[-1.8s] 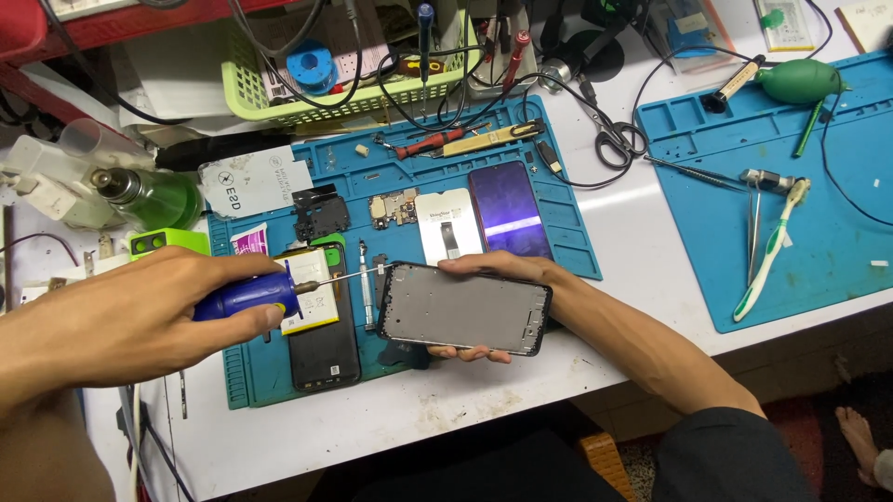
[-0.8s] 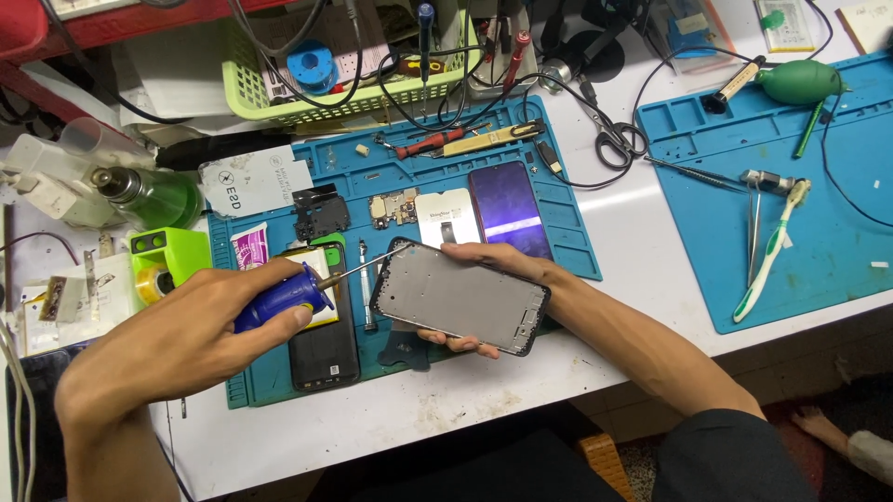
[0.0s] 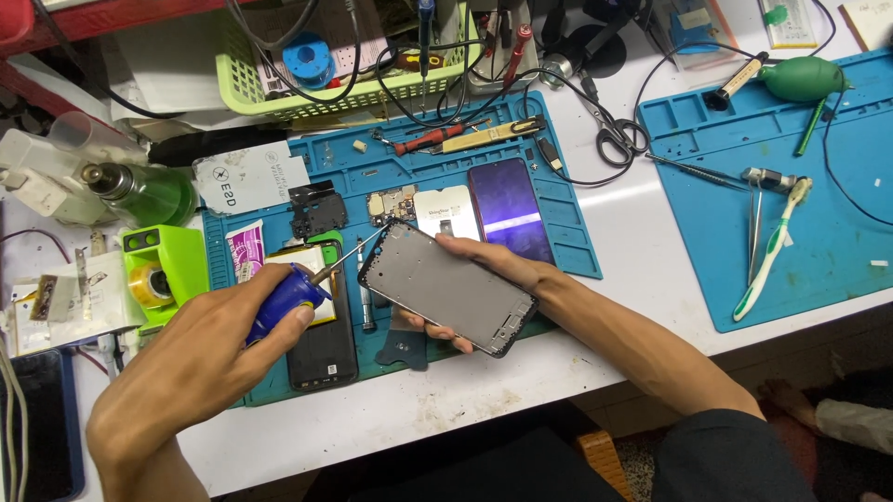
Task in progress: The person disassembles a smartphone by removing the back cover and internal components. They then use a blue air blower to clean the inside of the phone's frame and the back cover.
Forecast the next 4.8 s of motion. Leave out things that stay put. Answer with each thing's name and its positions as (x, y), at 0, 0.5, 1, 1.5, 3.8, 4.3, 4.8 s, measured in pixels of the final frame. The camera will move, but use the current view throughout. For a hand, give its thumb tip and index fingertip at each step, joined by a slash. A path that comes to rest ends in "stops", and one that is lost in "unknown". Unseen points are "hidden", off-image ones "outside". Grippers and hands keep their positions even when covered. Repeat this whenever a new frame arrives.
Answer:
blue rotary tool with thin metal shaft: (289, 300) (286, 306) (291, 304) (294, 305) (302, 306) stops
left hand: (310, 314)/(300, 278) (303, 326)/(287, 276) (312, 320)/(298, 276) (315, 323)/(306, 283) (321, 325)/(318, 291) (326, 325)/(325, 296) (329, 325)/(325, 300)

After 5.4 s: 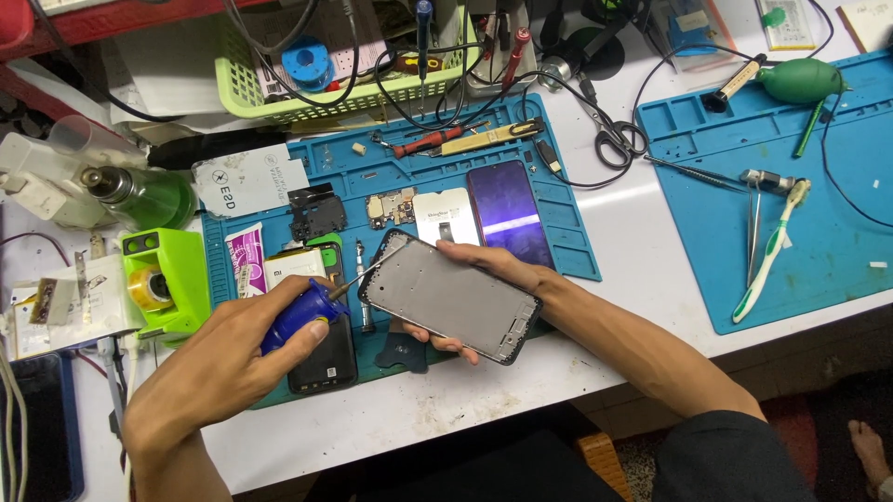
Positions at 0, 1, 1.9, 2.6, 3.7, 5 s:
grey phone frame with black rim: (451, 297) (448, 294) (439, 256) stops
left hand: (325, 329)/(324, 298) (310, 322)/(303, 298) (318, 329)/(316, 308) (320, 324)/(319, 304) (317, 316)/(315, 293) (314, 317)/(307, 285)
right hand: (439, 246)/(384, 310) (440, 240)/(387, 308) (460, 231)/(400, 255) (460, 227)/(401, 247) (454, 230)/(399, 239) (452, 229)/(399, 239)

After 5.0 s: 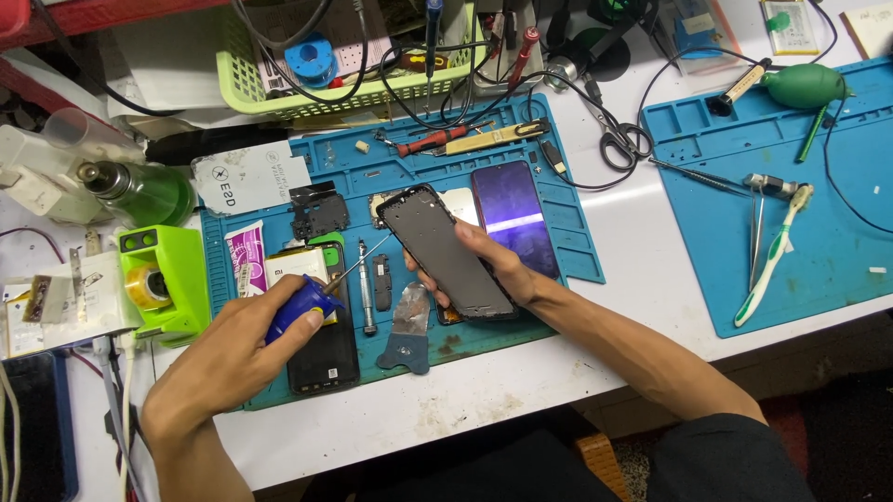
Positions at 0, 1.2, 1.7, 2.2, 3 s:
blue rotary tool with thin metal shaft: (303, 304) (279, 291) (297, 302) (296, 299) (299, 294)
left hand: (317, 316)/(308, 284) (295, 300)/(284, 285) (311, 313)/(303, 286) (309, 307)/(298, 277) (313, 304)/(307, 287)
right hand: (459, 229)/(403, 238) (466, 225)/(401, 254) (469, 222)/(408, 262) (457, 232)/(407, 255) (464, 216)/(405, 263)

